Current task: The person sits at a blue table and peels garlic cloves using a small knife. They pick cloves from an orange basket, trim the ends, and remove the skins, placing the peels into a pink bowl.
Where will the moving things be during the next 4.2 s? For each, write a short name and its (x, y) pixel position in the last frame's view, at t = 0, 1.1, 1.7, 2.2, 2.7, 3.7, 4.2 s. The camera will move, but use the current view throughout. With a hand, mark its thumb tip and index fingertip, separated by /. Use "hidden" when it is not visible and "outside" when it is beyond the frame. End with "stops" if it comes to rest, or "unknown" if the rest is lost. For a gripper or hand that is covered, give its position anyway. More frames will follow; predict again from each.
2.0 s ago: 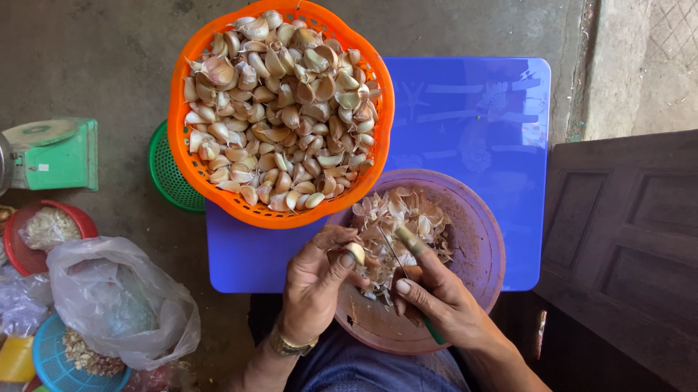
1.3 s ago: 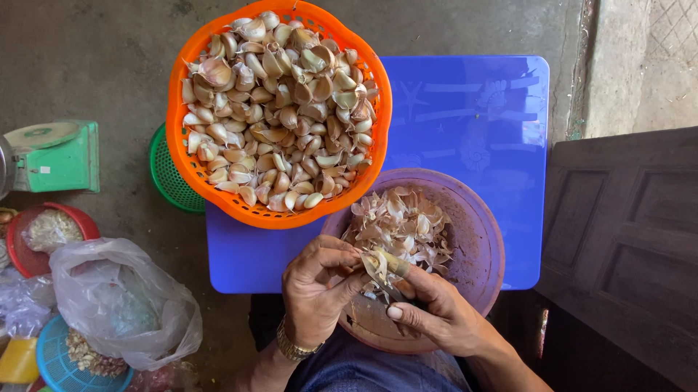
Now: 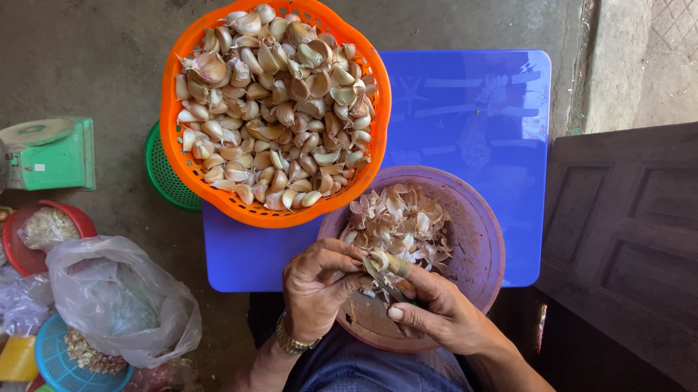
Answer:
small green-handled knife: (397, 294) (391, 298) (405, 291) (454, 266) (393, 264) (401, 315) (398, 306)
garlic clove: (375, 261) (370, 264) (345, 275) hidden hidden hidden hidden
left hand: (371, 283)/(356, 269) (368, 278)/(349, 272) (344, 290)/(327, 282) (121, 189)/(105, 180) (286, 141)/(278, 133) (378, 296)/(368, 274) (383, 293)/(367, 284)
right hand: (390, 310)/(372, 254) (387, 313)/(367, 262) (399, 300)/(384, 250) (425, 265)/(419, 282) (392, 280)/(377, 234) (393, 331)/(378, 269) (393, 321)/(379, 264)

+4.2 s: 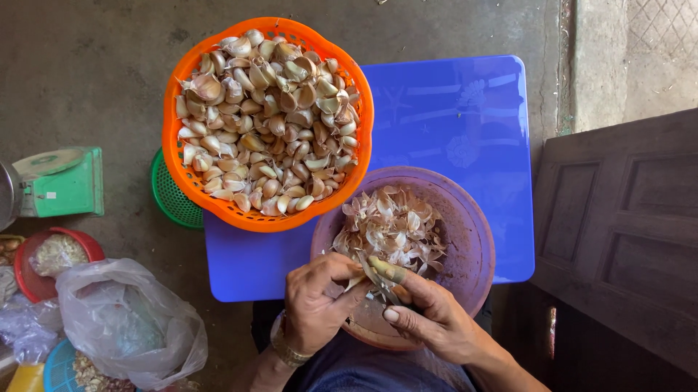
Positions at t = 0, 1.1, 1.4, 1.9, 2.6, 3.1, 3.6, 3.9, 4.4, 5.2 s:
small green-handled knife: (390, 297) (395, 305) (402, 299) (398, 298) (413, 269) (397, 294) (389, 287) (401, 266) (402, 268) (396, 281)
garlic clove: (359, 277) (365, 264) (366, 265) (366, 262) (358, 259) (360, 258) (331, 254) (180, 208) hidden hidden
left hand: (375, 284)/(359, 277) (359, 277)/(358, 255) (358, 272)/(362, 250) (358, 269)/(363, 250) (354, 269)/(348, 265) (360, 270)/(346, 271) (317, 259)/(321, 253) (181, 218)/(167, 209) (300, 176)/(304, 165) (353, 255)/(347, 238)
right hand: (386, 312)/(371, 260) (388, 315)/(371, 254) (395, 302)/(374, 253) (391, 300)/(371, 254) (408, 276)/(402, 224) (389, 297)/(370, 251) (382, 290)/(372, 234) (398, 271)/(394, 214) (396, 273)/(387, 228) (399, 292)/(377, 253)

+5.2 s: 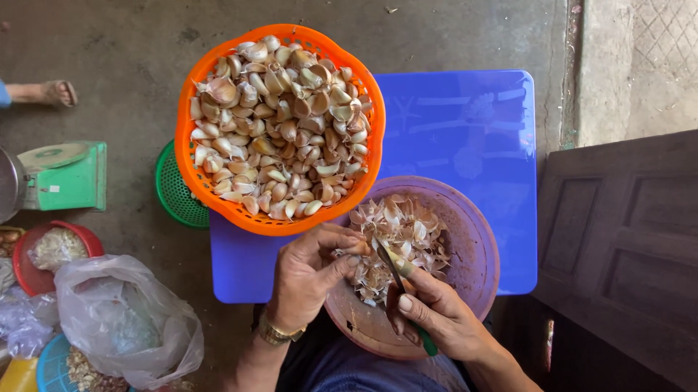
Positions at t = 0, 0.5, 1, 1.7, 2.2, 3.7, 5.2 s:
garlic clove: (359, 248) (368, 264) (368, 264) (370, 255) (370, 262) (374, 261) (350, 265)
left hand: (360, 263)/(354, 245) (373, 275)/(361, 264) (374, 274)/(356, 254) (358, 257)/(363, 243) (368, 269)/(364, 254) (370, 270)/(370, 254) (342, 268)/(353, 253)
right hand: (404, 301)/(383, 261) (385, 311)/(375, 253) (389, 298)/(377, 252) (394, 305)/(376, 253) (397, 300)/(377, 252) (400, 301)/(387, 237) (402, 290)/(388, 240)

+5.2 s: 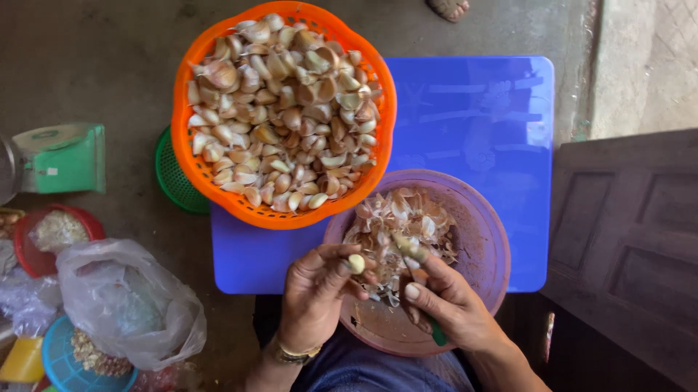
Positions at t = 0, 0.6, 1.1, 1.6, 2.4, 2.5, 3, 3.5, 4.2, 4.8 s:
small green-handled knife: (416, 285) (432, 268) (412, 274) (414, 283) (398, 290) (398, 287) (405, 290) (427, 285) (408, 294) (413, 291)
large pinkish garlic clove cluster: (221, 74) (221, 74) (236, 103) (254, 140) (368, 261) (369, 262) (375, 256) (379, 263) (367, 263) (374, 262)
left hand: (347, 266)/(358, 250) (147, 177)/(115, 161) (231, 87)/(227, 81) (264, 155)/(250, 142) (384, 279)/(368, 249) (386, 277)/(367, 250) (378, 277)/(372, 243) (363, 273)/(374, 263) (385, 275)/(373, 254) (384, 276)/(376, 255)
right hand: (409, 290)/(395, 237) (414, 273)/(400, 249) (400, 284)/(395, 233) (400, 289)/(390, 233) (393, 310)/(384, 248) (393, 302)/(383, 247) (403, 299)/(388, 252) (417, 269)/(413, 224) (406, 308)/(383, 257) (408, 300)/(388, 253)

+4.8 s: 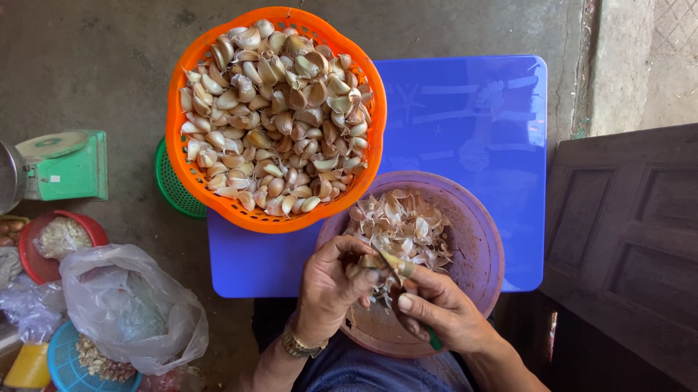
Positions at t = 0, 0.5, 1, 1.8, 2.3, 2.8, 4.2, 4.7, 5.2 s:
small green-handled knife: (406, 292) (421, 294) (396, 293) (381, 302) (413, 291) (401, 269) (409, 309) (401, 305) (410, 298)
large pinkish garlic clove cluster: (365, 264) (353, 262) (360, 268) (349, 274) (206, 238) hidden (376, 277) (374, 278) (300, 267)
left hand: (376, 277)/(368, 257) (367, 272)/(360, 246) (374, 279)/(362, 266) (357, 289)/(347, 277) (203, 244)/(202, 237) (194, 302)/(227, 326) (376, 290)/(380, 266) (383, 291)/(369, 280) (289, 265)/(297, 255)
right hand: (400, 301)/(381, 254) (403, 289)/(401, 223) (390, 310)/(373, 255) (376, 317)/(359, 262) (398, 282)/(397, 224) (394, 276)/(389, 224) (409, 322)/(390, 262) (394, 321)/(378, 265) (398, 291)/(389, 237)

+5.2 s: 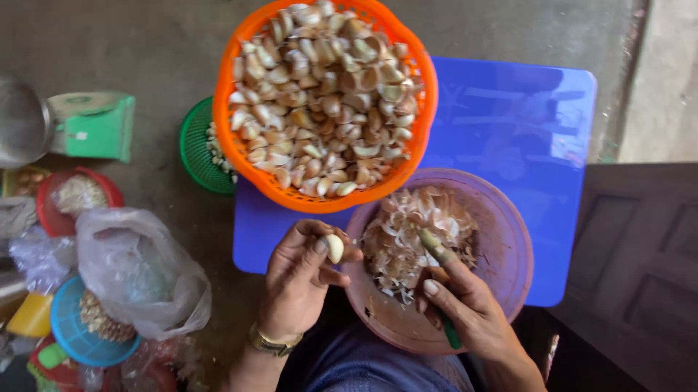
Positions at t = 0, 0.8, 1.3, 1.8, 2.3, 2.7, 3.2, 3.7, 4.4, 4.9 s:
small green-handled knife: (438, 292) (402, 298) (415, 299) (433, 300) (434, 269) (444, 279) (439, 292) (428, 285) (452, 284) (438, 290)
large pinkish garlic clove cluster: (334, 247) (378, 260) (390, 267) (361, 269) hidden hidden hidden hidden hidden hidden
yellowish-brown garlic clove: (302, 115) (302, 115) (302, 115) (302, 115) (302, 115) (308, 118) (386, 220) (411, 252) (395, 250) (414, 259)
left hand: (324, 244)/(332, 235) (372, 276)/(362, 268) (391, 284)/(376, 275) (360, 283)/(348, 276) (181, 163)/(164, 155) (322, 129)/(300, 101) (385, 232)/(393, 215) (417, 269)/(407, 255) (390, 255)/(396, 235) (408, 266)/(409, 250)
right hand: (428, 283)/(422, 230) (399, 312)/(391, 254) (409, 314)/(401, 255) (420, 294)/(408, 242) (432, 271)/(438, 213) (439, 276)/(439, 223) (430, 293)/(422, 237) (423, 299)/(418, 243) (444, 272)/(441, 223) (436, 298)/(415, 246)

